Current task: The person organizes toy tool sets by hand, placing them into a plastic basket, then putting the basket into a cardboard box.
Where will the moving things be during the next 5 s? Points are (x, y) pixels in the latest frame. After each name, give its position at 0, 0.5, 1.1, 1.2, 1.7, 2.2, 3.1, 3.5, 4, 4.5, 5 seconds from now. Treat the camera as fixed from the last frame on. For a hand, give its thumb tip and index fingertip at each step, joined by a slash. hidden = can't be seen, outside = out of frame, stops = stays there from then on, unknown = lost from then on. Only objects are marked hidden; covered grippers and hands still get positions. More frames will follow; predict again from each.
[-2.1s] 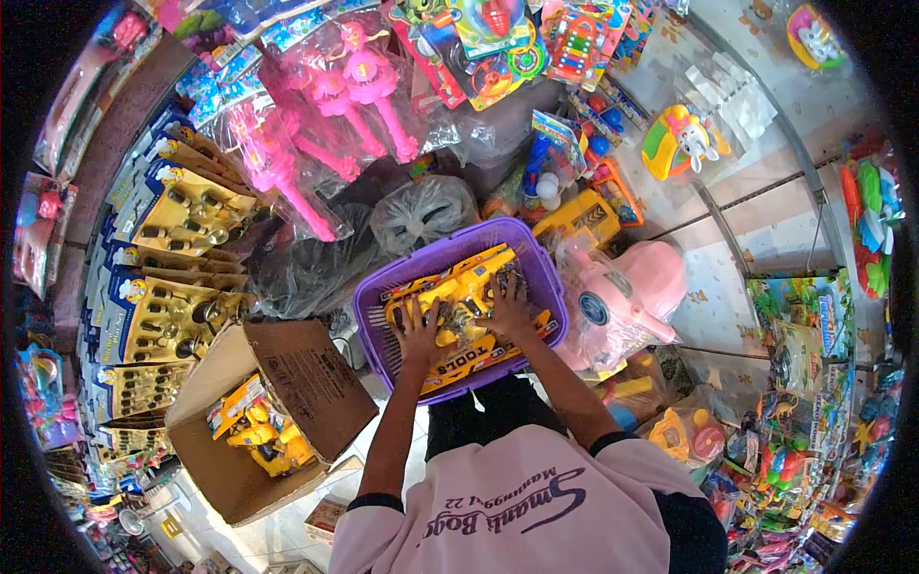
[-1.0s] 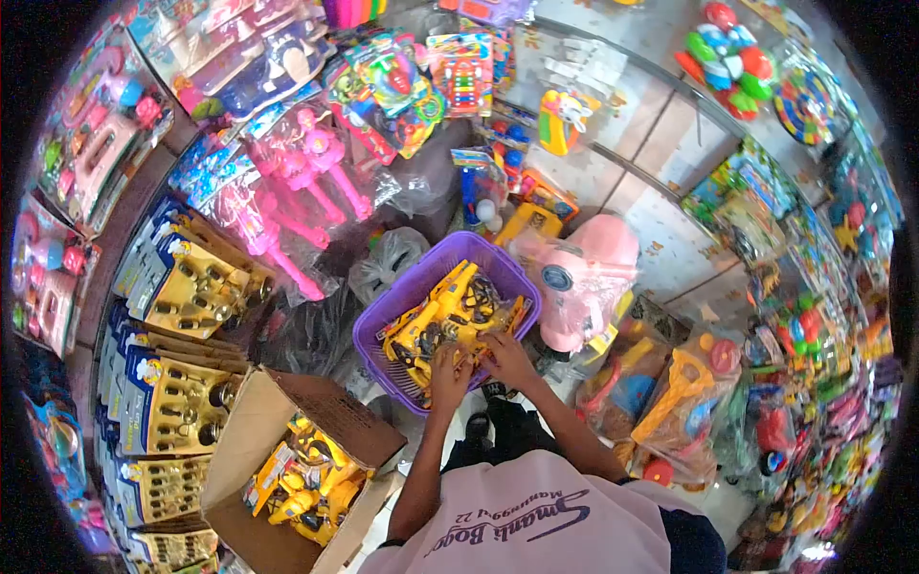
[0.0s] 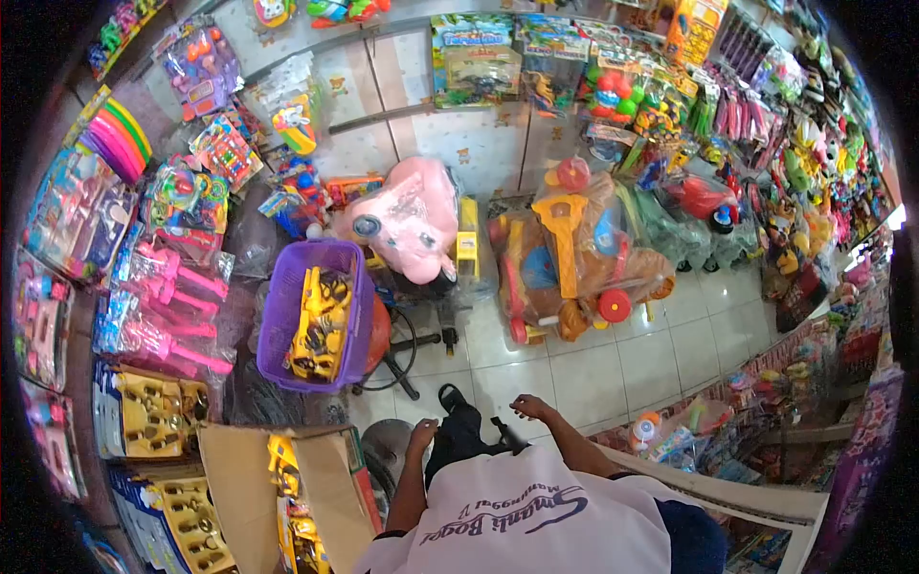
bagged yellow toy tool set with striped saw: (304, 545) (304, 545) (304, 545) (304, 545) (304, 545) (304, 545) (314, 552) (307, 552) (279, 554) (259, 564) (260, 562)
left hand: (437, 420)/(435, 423) (457, 477)/(455, 481) (454, 515)/(450, 512) (451, 522)/(447, 520) (439, 546)/(437, 543) outside outside/(297, 555) (277, 566)/(273, 558) outside outside outside/(220, 571)
right hand: (509, 405)/(513, 406) (553, 458)/(558, 460) (503, 483)/(506, 479) (500, 494)/(503, 488) (515, 523)/(517, 521) (469, 541)/(470, 536) outside/(309, 564) outside/(308, 558) (280, 573)/(268, 544) outside/(261, 562) outside/(253, 569)

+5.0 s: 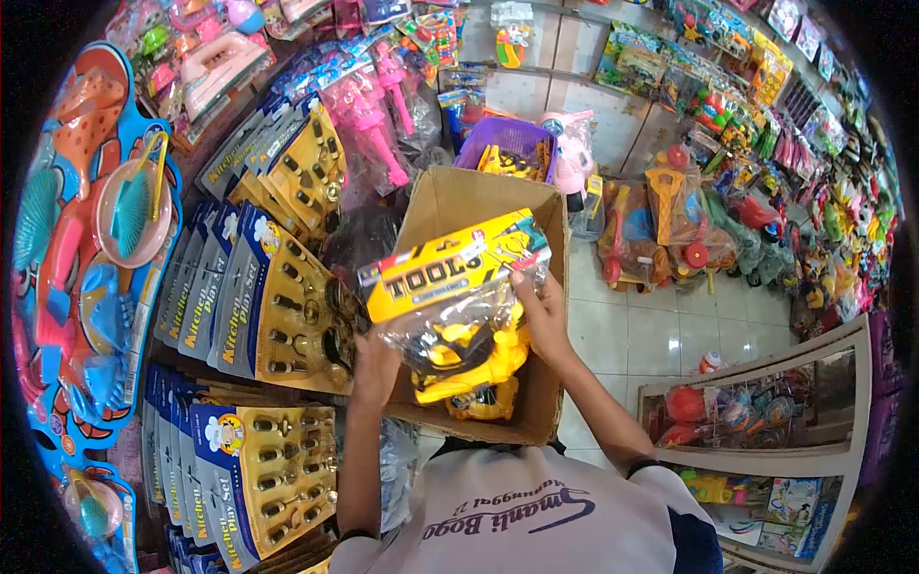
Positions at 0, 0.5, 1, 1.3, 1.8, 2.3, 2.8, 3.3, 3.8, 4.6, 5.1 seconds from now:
bagged yellow toy tool set with striped saw: (457, 313) (392, 336) (356, 340) (363, 341) (368, 331) (376, 331) (374, 330) (414, 314) (555, 240) (593, 212) (564, 196)
bagged yellow toy tool set with yellow TOOLS header: (474, 259) (474, 259) (476, 268) (473, 266) (477, 265) (463, 266) (477, 274) (592, 226) (646, 252) (656, 222) (607, 168)
left hand: (361, 334)/(399, 302) (325, 327)/(333, 316) (288, 330)/(294, 317) (294, 324)/(300, 311) (303, 314)/(311, 308) (304, 323)/(312, 312) (304, 321)/(315, 312) (363, 326)/(365, 311) (593, 222)/(571, 207) (647, 211)/(621, 186) (596, 158)/(572, 148)
right hand: (518, 274)/(509, 266) (481, 256)/(454, 275) (460, 323)/(453, 284) (470, 303)/(460, 251) (469, 276)/(458, 256) (467, 267)/(456, 250) (506, 249)/(488, 237) (646, 199)/(622, 199) (694, 233)/(665, 227) (689, 210)/(680, 195) (632, 158)/(626, 157)

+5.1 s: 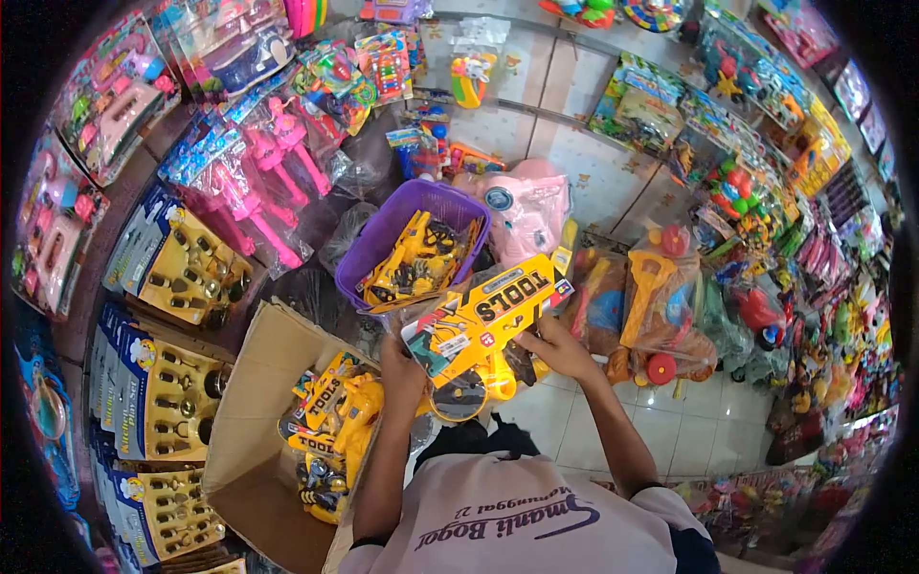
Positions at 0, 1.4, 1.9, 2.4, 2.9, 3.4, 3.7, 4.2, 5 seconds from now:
bagged yellow toy tool set with striped saw: (431, 344) (388, 208) (382, 256) (379, 264) (379, 268) (383, 269) (385, 275) (397, 256) (406, 270)
bagged yellow toy tool set with yellow TOOLS header: (485, 330) (421, 218) (430, 211) (425, 239) (420, 237) (422, 236) (423, 240) (437, 228) (437, 228)
left hand: (437, 342)/(415, 313) (370, 183)/(378, 187) (338, 241)/(340, 244) (334, 258)/(348, 265) (335, 260)/(348, 267) (337, 262)/(349, 266) (339, 269)/(348, 275) (349, 247)/(354, 245) (385, 276)/(358, 270)
right hand: (516, 335)/(517, 322) (426, 167)/(425, 161) (434, 167)/(435, 161) (436, 216)/(439, 199) (440, 229)/(429, 199) (433, 228)/(420, 205) (424, 240)/(414, 218) (413, 226)/(408, 220) (414, 257)/(413, 245)

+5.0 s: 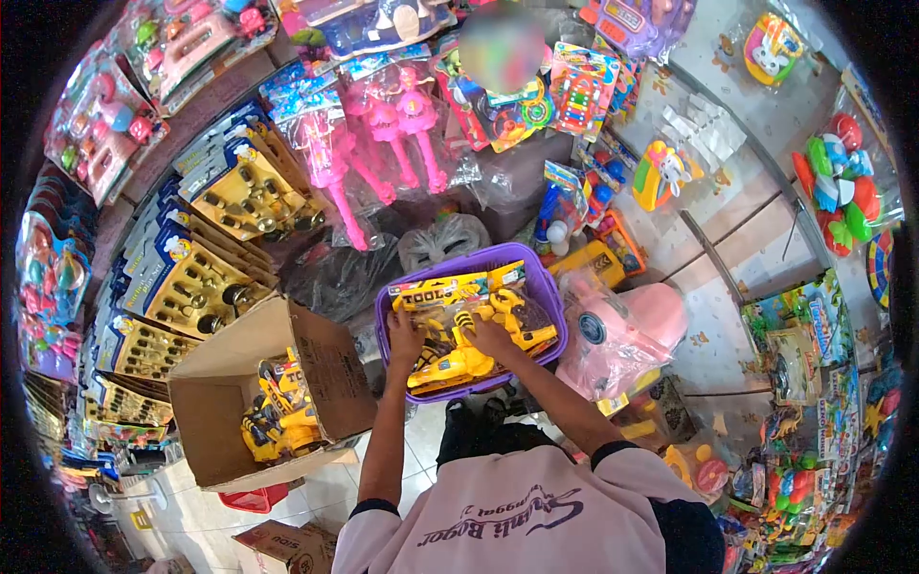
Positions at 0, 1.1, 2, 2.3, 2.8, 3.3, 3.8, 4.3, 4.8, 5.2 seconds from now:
left hand: (422, 327)/(402, 303) (453, 343)/(434, 319) (464, 368)/(454, 339) (464, 376)/(457, 348) (440, 453)/(445, 445) (404, 452)/(401, 448) (394, 495)/(391, 486) (339, 495)/(338, 490) (298, 482)/(299, 477) (215, 420)/(222, 420)
right hand: (462, 330)/(475, 313) (466, 332)/(468, 309) (496, 358)/(495, 334) (495, 371)/(497, 355) (504, 443)/(503, 442) (479, 498)/(480, 498) (445, 540)/(445, 539) (409, 546)/(412, 543) (372, 519)/(378, 517) (334, 492)/(338, 489)

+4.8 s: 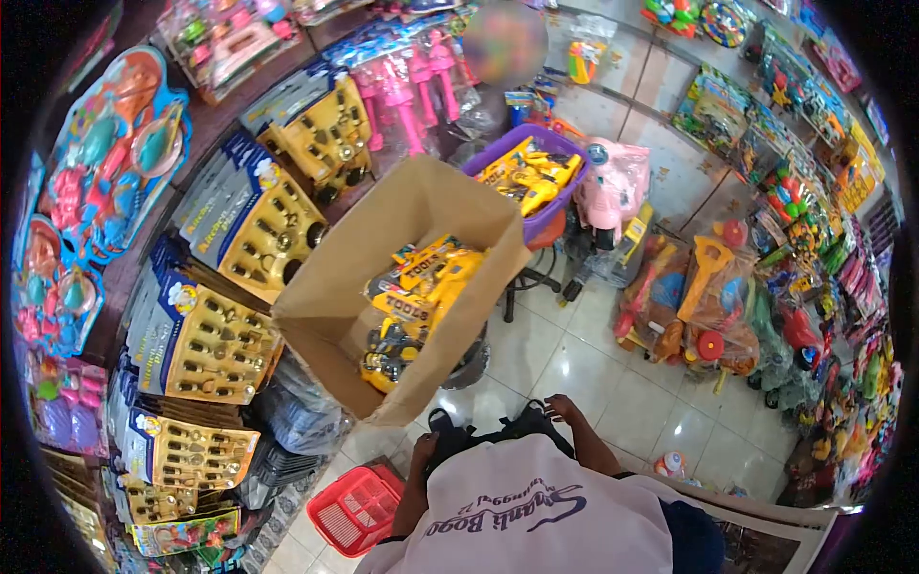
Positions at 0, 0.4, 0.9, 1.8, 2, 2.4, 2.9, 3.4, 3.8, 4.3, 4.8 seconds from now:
bagged yellow toy tool set with black disc grinder: (454, 280) (454, 280) (454, 280) (461, 283) (453, 278) (416, 288) (344, 271) (343, 274) (325, 313) (279, 324) (277, 316)
left hand: (439, 434)/(434, 435) (323, 394)/(331, 391) (331, 289)/(339, 278) (438, 319)/(443, 292) (437, 319)/(444, 284) (407, 292)/(401, 254) (294, 280)/(299, 268) (279, 320)/(291, 285) (237, 287)/(271, 268) (223, 306)/(229, 299) (220, 299)/(227, 292)
right hand: (541, 401)/(542, 400) (502, 371)/(502, 368) (415, 283)/(420, 265) (453, 279)/(454, 278) (448, 273)/(451, 273) (399, 252)/(401, 243) (390, 260)/(412, 237) (341, 270)/(357, 251) (316, 288)/(332, 262) (323, 275)/(336, 286) (406, 318)/(408, 309)

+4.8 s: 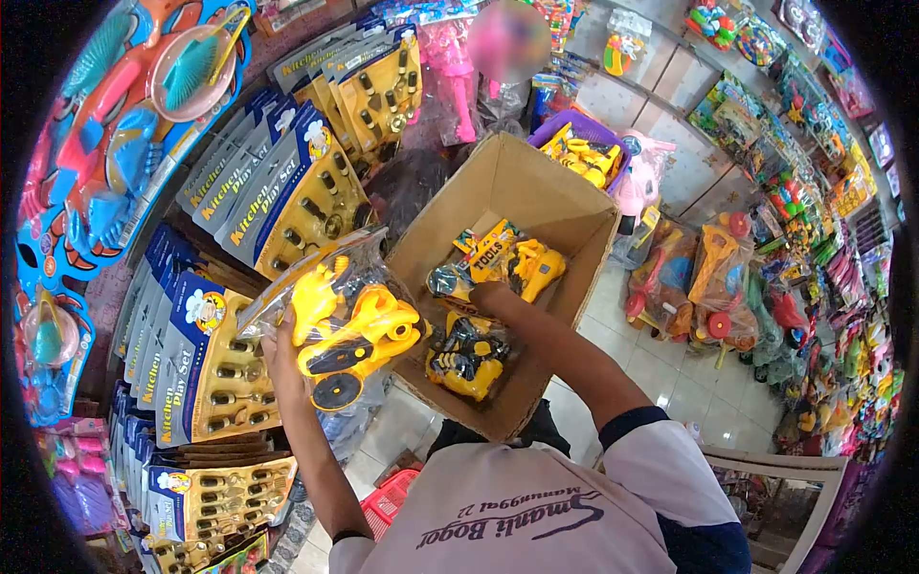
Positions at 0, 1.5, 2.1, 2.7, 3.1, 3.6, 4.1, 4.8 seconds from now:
bagged yellow toy tool set with black disc grinder: (345, 323) (396, 276) (418, 273) (585, 219) (682, 212) (665, 158) (619, 132) (586, 110)
bagged black and yellow toy tool set with orange header: (468, 349) (552, 325) (543, 312) (712, 245) (737, 234) (706, 190) (655, 131) (628, 95)
left hand: (286, 313)/(286, 300) (403, 296)/(398, 269) (427, 293)/(431, 272) (571, 235)/(561, 225) (684, 212)/(677, 210) (665, 163)/(656, 166) (591, 118)/(585, 129) (568, 102)/(561, 109)
right hand: (483, 311)/(481, 301) (550, 187)/(561, 167) (510, 168)/(518, 149) (707, 249)/(699, 190) (728, 230)/(745, 193) (715, 184)/(704, 175) (665, 123)/(654, 125) (636, 95)/(625, 92)

